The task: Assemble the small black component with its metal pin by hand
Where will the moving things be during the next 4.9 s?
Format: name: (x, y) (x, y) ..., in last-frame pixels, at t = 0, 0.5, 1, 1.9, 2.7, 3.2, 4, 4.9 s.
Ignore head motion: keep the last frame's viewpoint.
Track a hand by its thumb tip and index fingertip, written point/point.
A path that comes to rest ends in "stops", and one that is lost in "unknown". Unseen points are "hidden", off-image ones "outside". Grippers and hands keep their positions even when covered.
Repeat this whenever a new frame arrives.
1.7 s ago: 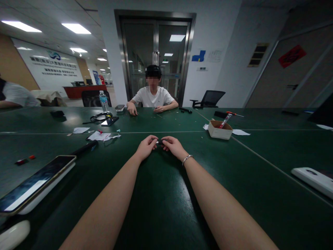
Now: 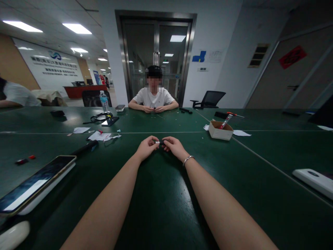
left hand: (160, 144)/(159, 142) (159, 142)/(157, 142) (159, 142)/(156, 143) (159, 142)/(157, 142) (156, 139)/(155, 143) (158, 140)/(156, 145) (157, 139)/(154, 148) (158, 141)/(157, 142)

